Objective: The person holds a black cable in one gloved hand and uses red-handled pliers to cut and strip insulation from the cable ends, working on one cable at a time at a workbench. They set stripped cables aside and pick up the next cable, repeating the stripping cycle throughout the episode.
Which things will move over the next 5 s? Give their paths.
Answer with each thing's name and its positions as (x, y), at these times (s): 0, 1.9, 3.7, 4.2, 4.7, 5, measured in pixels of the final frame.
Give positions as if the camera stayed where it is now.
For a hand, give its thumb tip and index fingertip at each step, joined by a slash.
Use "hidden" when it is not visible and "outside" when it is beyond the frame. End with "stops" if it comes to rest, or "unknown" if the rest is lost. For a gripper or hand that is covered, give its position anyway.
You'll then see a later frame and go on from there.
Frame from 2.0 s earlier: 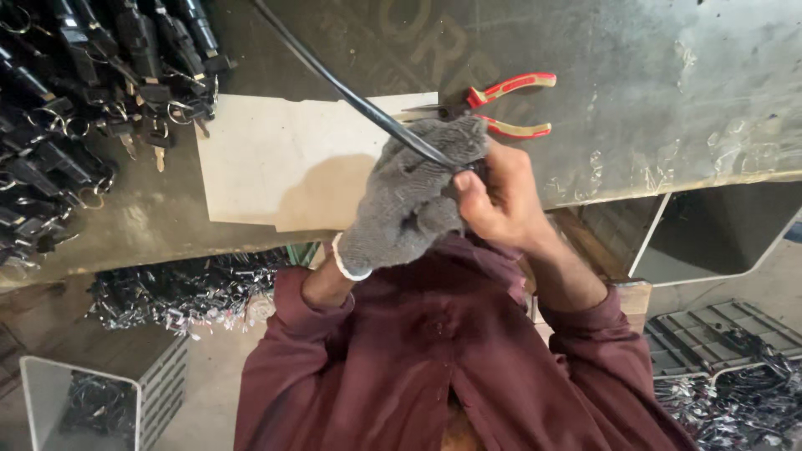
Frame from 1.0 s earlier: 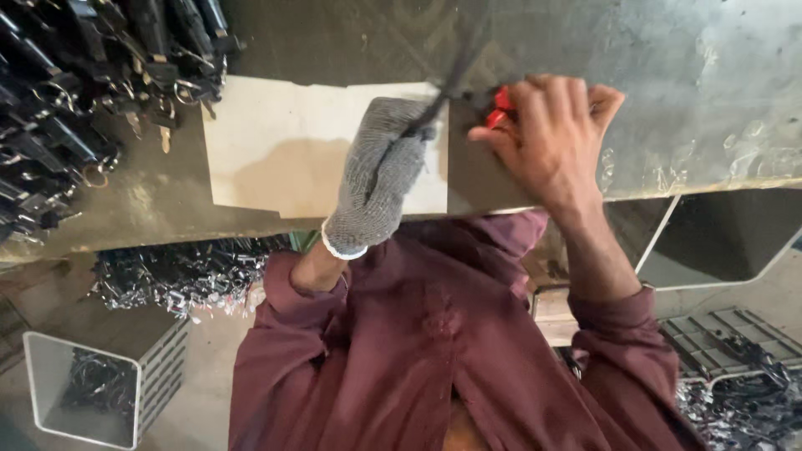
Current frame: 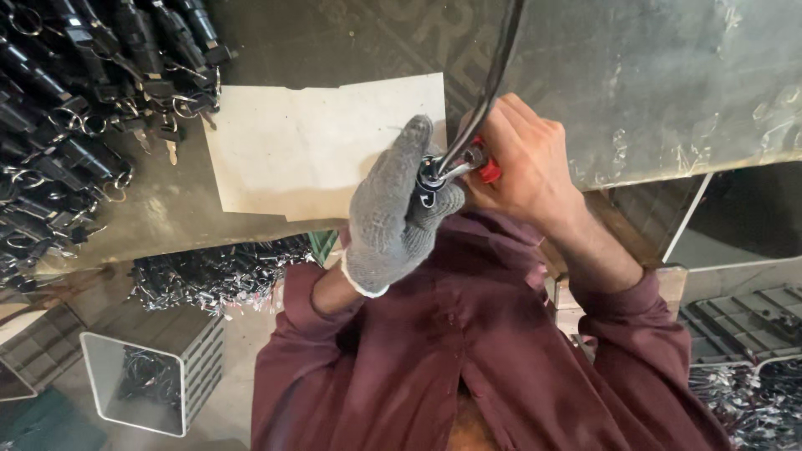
red-handled needle-nose pliers: (479, 160) (517, 92) stops
black cable with key switch: hidden hidden (710, 53) (673, 119) (387, 280) (355, 202)
left hand: (458, 192)/(420, 125) (293, 77)/(164, 6) (483, 154)/(489, 105) (520, 227)/(531, 191) (374, 200)/(390, 157) (368, 196)/(357, 156)
right hand: (460, 159)/(475, 131) (509, 98)/outside outside (704, 157)/(683, 103) (402, 283)/(395, 258) (391, 230)/(407, 220)

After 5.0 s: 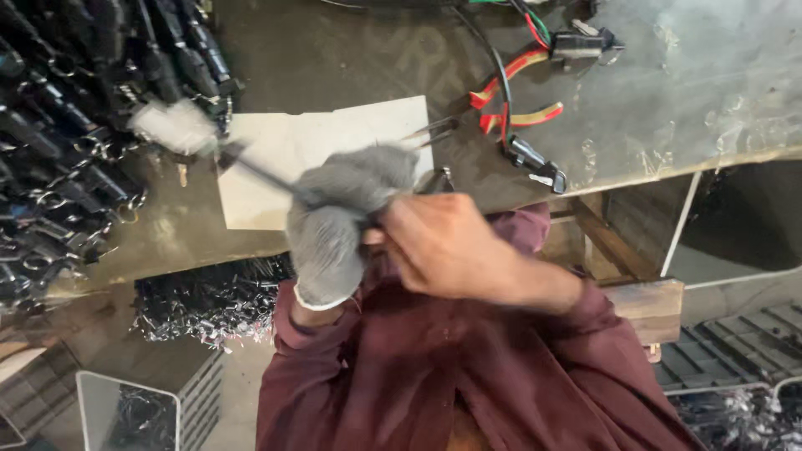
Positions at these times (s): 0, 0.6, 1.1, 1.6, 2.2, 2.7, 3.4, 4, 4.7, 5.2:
red-handled needle-nose pliers: (484, 110) (484, 110) (484, 110) (484, 110) (484, 110) (484, 110) (484, 110) (484, 110) (502, 113) (447, 170)
black cable with key switch: (345, 210) (430, 155) (495, 182) (372, 118) (347, 179) (378, 126) (358, 202) (362, 129) (409, 131) (453, 146)
left hand: (356, 202)/(346, 171) (451, 171)/(456, 131) (467, 216)/(467, 165) (345, 144)/(388, 121) (401, 185)/(379, 158) (400, 183)/(391, 137) (428, 235)/(430, 205) (371, 173)/(386, 136) (374, 172)/(409, 153) (394, 206)/(400, 164)
right hand: (379, 237)/(393, 225) (427, 142)/(386, 166) (542, 130)/(491, 179) (497, 99)/(481, 95) (424, 176)/(417, 147) (437, 177)/(430, 147) (439, 225)/(398, 208) (483, 161)/(531, 123) (491, 143)/(522, 94) (446, 162)/(448, 147)

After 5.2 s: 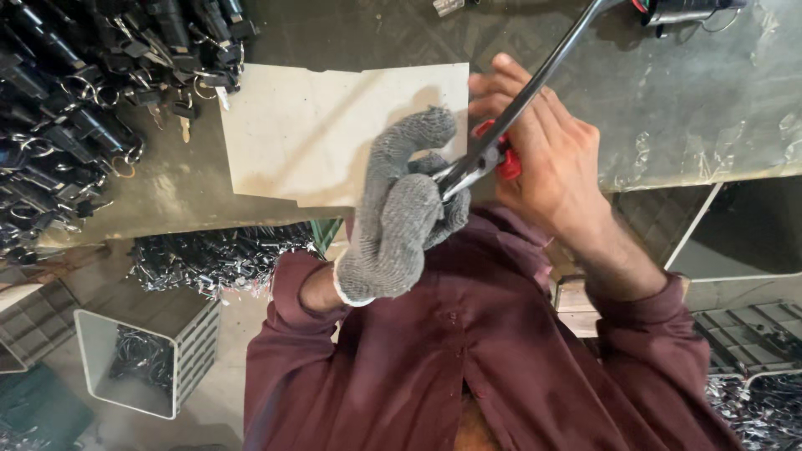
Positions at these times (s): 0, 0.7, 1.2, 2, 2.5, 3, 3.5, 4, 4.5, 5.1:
red-handled needle-nose pliers: (496, 155) (486, 161) (492, 164) (482, 174) (491, 123) stops
black cable with key switch: (501, 125) (476, 120) (504, 114) (492, 171) hidden hidden hidden hidden hidden hidden
black cable with key switch: hidden hidden hidden hidden outside (718, 100) (473, 179) (657, 266) (463, 92) (424, 145)
left hand: (429, 189)/(434, 139) (467, 201)/(429, 126) (441, 166)/(427, 127) (452, 214)/(452, 127) (266, 80)/(108, 32) (564, 160)/(568, 128) (363, 134)/(404, 113) (581, 265)/(587, 266) (468, 124)/(485, 87) (490, 167)/(470, 105)
right hand: (484, 140)/(490, 124) (473, 169)/(484, 140) (489, 167)/(503, 150) (444, 170)/(466, 140) (664, 32)/(679, 19) (753, 118)/(685, 132) (452, 195)/(473, 186) outside (486, 141)/(453, 113) (496, 153)/(496, 113)

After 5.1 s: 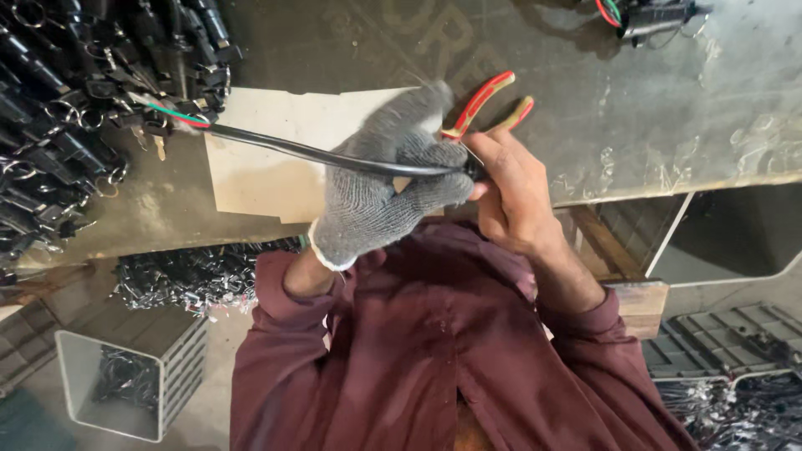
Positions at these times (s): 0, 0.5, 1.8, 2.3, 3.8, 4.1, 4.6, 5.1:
red-handled needle-nose pliers: (474, 128) (474, 128) (559, 106) (490, 178) (486, 188) (493, 198) (478, 148) (527, 93)
black cable with key switch: (395, 168) (429, 118) (453, 143) (501, 150) (508, 141) (537, 199) (393, 171) hidden
left hand: (462, 186)/(440, 128) (472, 185)/(458, 126) (438, 182)/(451, 153) (397, 193)/(422, 178) (456, 223)/(457, 145) (458, 255)/(485, 180) (394, 170)/(393, 127) (450, 156)/(427, 80)
right hand: (469, 172)/(467, 134) (476, 177)/(460, 182) (538, 129)/(542, 92) (441, 164)/(488, 151) (445, 169)/(480, 165) (426, 188)/(470, 174) (449, 162)/(490, 115) (675, 32)/(683, 45)

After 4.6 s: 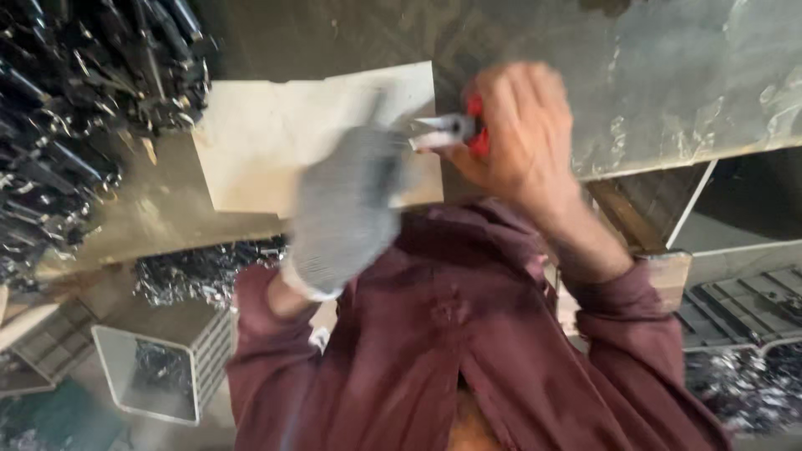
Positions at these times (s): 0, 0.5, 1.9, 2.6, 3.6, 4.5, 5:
red-handled needle-nose pliers: (470, 127) (521, 62) stops
black cable with key switch: hidden hidden (576, 257) (434, 125) (395, 133) (406, 182) (389, 68)
left hand: (384, 156)/(378, 109) (441, 137)/(409, 56) (545, 288)/(568, 263) (438, 145)/(428, 103) (476, 171)/(449, 118) (478, 223)/(490, 198) (401, 109)/(419, 75)
right hand: (445, 141)/(484, 87) outside (700, 341)/(697, 229) (452, 161)/(450, 110) (486, 167)/(478, 121) (483, 218)/(443, 156) (482, 148)/(523, 53)

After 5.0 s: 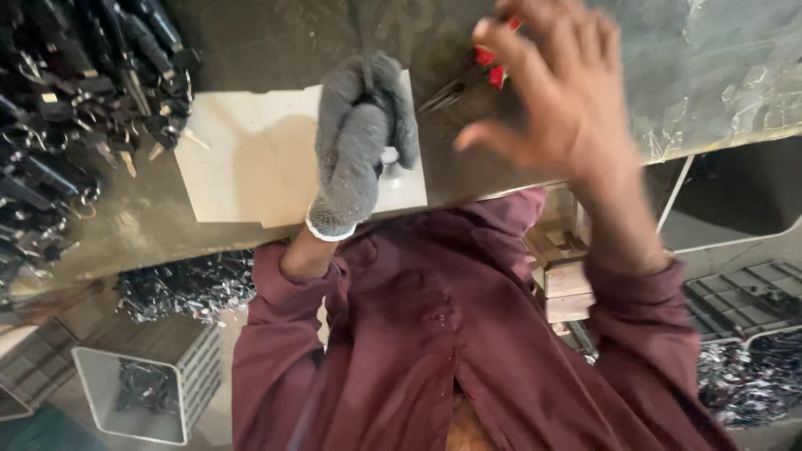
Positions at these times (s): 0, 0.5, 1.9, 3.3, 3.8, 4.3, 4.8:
red-handled needle-nose pliers: (491, 68) (504, 144) (482, 172) (470, 102) stops
black cable with key switch: (368, 75) (504, 131) (504, 124) hidden hidden hidden hidden
black cable with key switch: hidden hidden hidden hidden (433, 184) (371, 163) (619, 304)
left hand: (381, 114)/(397, 81) (436, 184)/(452, 135) (433, 168)/(431, 127) (395, 109)/(330, 27) (454, 153)/(468, 142) (340, 174)/(383, 160) (552, 311)/(569, 295)
right hand: (462, 151)/(496, 59) (477, 135)/(495, 108) (462, 175)/(478, 153) unknown

